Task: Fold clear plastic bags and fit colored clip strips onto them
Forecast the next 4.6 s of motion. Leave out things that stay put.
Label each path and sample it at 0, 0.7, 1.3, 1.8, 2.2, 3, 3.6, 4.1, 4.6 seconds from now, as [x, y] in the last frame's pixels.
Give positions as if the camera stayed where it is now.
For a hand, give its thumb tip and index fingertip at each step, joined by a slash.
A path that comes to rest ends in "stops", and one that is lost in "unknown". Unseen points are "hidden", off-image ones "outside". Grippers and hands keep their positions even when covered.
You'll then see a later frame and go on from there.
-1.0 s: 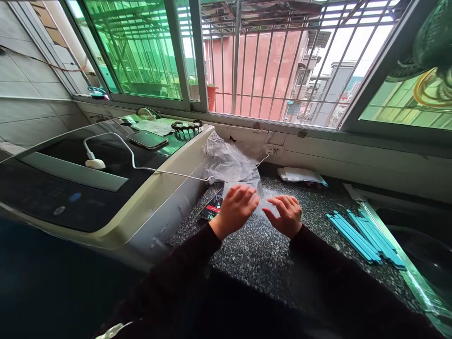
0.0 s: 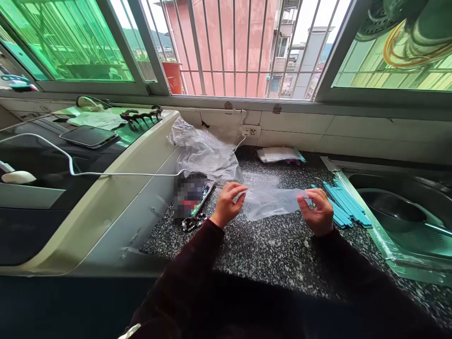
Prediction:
clear plastic zip bag: [272, 202] [273, 203] [274, 196] [278, 195] [283, 220] [283, 223] [284, 230] [279, 228] [281, 236]
left hand: [244, 193]/[248, 189] [252, 200]/[254, 201] [235, 186]/[235, 190] [236, 187]/[236, 187] [243, 210]/[239, 214] [269, 204]/[273, 198] [267, 195]/[268, 198] [265, 197]/[261, 200] [270, 202]/[265, 206]
right hand: [299, 196]/[298, 198] [303, 200]/[302, 198] [314, 193]/[312, 195] [323, 192]/[316, 193] [306, 195]/[310, 202] [298, 195]/[302, 200] [295, 192]/[300, 199] [296, 193]/[299, 198] [291, 191]/[295, 195]

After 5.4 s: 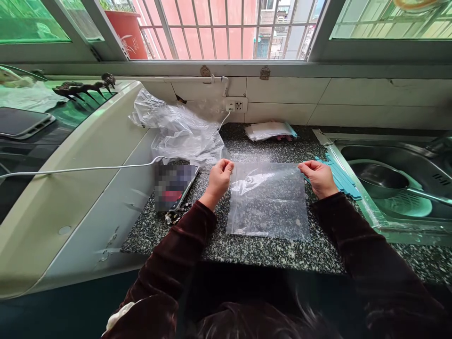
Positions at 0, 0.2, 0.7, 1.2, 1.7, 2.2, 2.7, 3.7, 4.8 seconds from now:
clear plastic zip bag: [268, 200] [268, 198] [267, 193] [250, 172] [246, 175] [256, 172] [262, 166] stops
left hand: [234, 162]/[231, 169] [235, 162]/[232, 169] [244, 173]/[238, 176] [224, 156]/[222, 162] [223, 161]/[223, 161] [232, 163]/[229, 165] [239, 170]/[232, 155] [250, 180]/[248, 182] [251, 182]/[250, 184]
right hand: [296, 163]/[299, 167] [296, 162]/[299, 166] [296, 160]/[298, 166] [284, 182]/[288, 185] [274, 187]/[275, 186] [270, 194]/[266, 196] [293, 178]/[288, 176] [278, 181]/[276, 185] [276, 183]/[273, 187]

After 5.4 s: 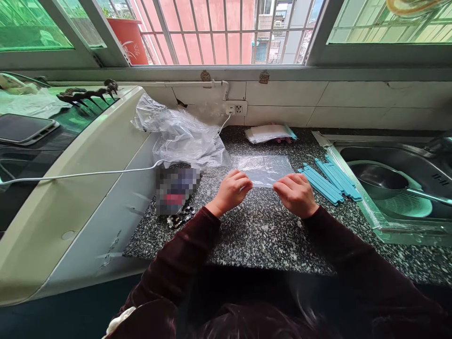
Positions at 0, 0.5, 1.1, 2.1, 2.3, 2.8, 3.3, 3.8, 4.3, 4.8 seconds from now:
left hand: [253, 184]/[250, 188] [247, 179]/[245, 183] [247, 178]/[245, 174] [254, 182]/[250, 186] stops
right hand: [276, 186]/[274, 189] [279, 184]/[280, 185] [284, 181]/[284, 184] [282, 183]/[282, 186] [282, 183]/[282, 185] [277, 185]/[278, 189] [279, 184]/[280, 188] [284, 182]/[283, 185] [287, 181]/[286, 183] [280, 184]/[281, 186]

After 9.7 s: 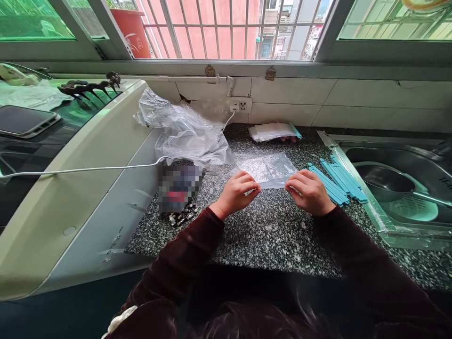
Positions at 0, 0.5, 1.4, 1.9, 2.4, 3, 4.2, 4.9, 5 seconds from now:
left hand: [261, 188]/[259, 192] [264, 190]/[261, 193] [254, 183]/[252, 186] [253, 180]/[250, 186] [252, 180]/[250, 184] [249, 178]/[248, 182] [253, 182]/[251, 185] [251, 179]/[251, 184] [249, 177]/[248, 181]
right hand: [285, 186]/[284, 188] [282, 187]/[282, 190] [286, 185]/[285, 187] [287, 185]/[287, 187] [286, 185]/[286, 188] [289, 183]/[290, 185] [287, 185]/[288, 188] [290, 184]/[292, 174] [293, 182]/[295, 175]

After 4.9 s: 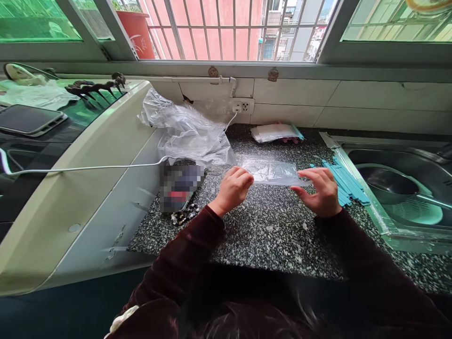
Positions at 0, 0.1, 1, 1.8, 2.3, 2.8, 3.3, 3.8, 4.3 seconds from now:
clear plastic zip bag: [273, 173] [274, 173] [271, 175] [274, 166] [281, 163] [276, 167] [277, 168] [277, 163] [274, 169]
left hand: [253, 179]/[252, 184] [251, 177]/[250, 182] [256, 181]/[255, 185] [242, 175]/[242, 177] [243, 176]/[241, 178] [243, 178]/[240, 182] [245, 180]/[241, 178] [244, 178]/[249, 170] [240, 172]/[245, 173]
right hand: [291, 184]/[294, 174] [294, 183]/[297, 176] [289, 186]/[290, 185] [313, 172]/[317, 175] [305, 175]/[305, 176] [300, 180]/[307, 187] [300, 181]/[308, 187] [304, 173]/[312, 167] [306, 172]/[313, 163]

